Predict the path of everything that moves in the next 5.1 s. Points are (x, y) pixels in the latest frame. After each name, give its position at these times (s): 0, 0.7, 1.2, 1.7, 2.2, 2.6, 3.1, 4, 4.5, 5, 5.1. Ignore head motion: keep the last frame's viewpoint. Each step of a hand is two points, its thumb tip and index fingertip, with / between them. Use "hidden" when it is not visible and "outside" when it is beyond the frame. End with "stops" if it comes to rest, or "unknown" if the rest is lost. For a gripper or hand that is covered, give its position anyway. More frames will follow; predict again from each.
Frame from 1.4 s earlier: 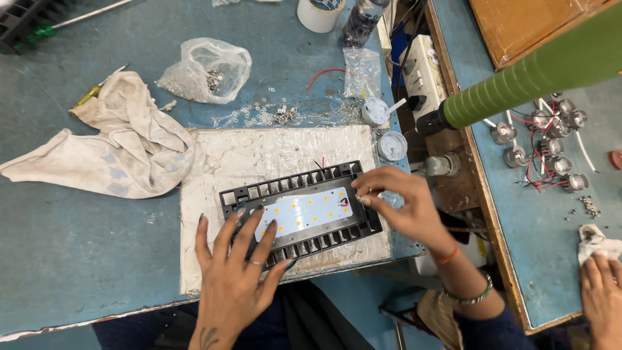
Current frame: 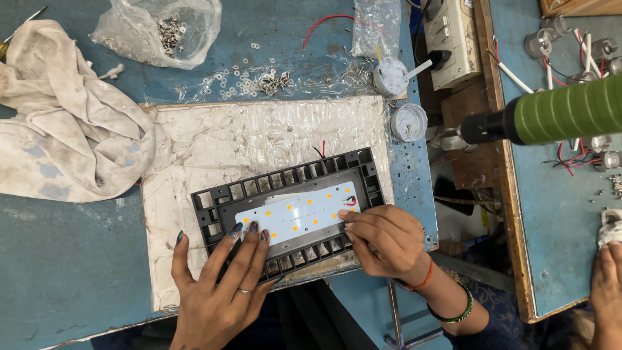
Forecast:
left hand: (270, 279)/(264, 244) (273, 278)/(260, 245) (279, 278)/(251, 247) (276, 278)/(254, 247) (281, 282)/(258, 251) (316, 280)/(306, 242) (324, 277)/(314, 227) (323, 276)/(316, 230) stops
right hand: (355, 222)/(354, 223) (351, 229)/(351, 228) (352, 227)/(353, 228) (353, 226)/(351, 224) (361, 218)/(357, 213) (347, 200)/(341, 190) (348, 196)/(343, 184) (344, 195)/(344, 188) (350, 198)/(342, 194) (350, 205)/(344, 196) (349, 205)/(344, 197)

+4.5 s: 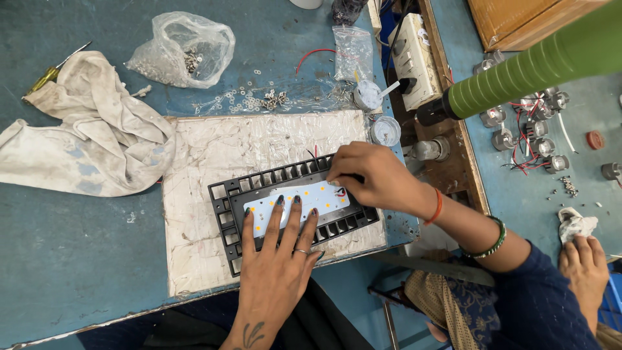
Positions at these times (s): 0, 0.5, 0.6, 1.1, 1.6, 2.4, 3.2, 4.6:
green electric screwdriver: (530, 70) (530, 70) (530, 70) (530, 70) (530, 70) (516, 142) (493, 138) (495, 123)
left hand: (319, 254)/(312, 213) (319, 253)/(312, 214) (319, 253)/(312, 214) (315, 252)/(313, 213) (309, 250)/(312, 216) stops
right hand: (340, 182)/(332, 179) (340, 188)/(334, 180) (339, 188)/(335, 181) (342, 186)/(333, 179) (595, 113)/(598, 51) (520, 183)/(426, 143) (505, 179)/(418, 135) (511, 159)/(420, 127)

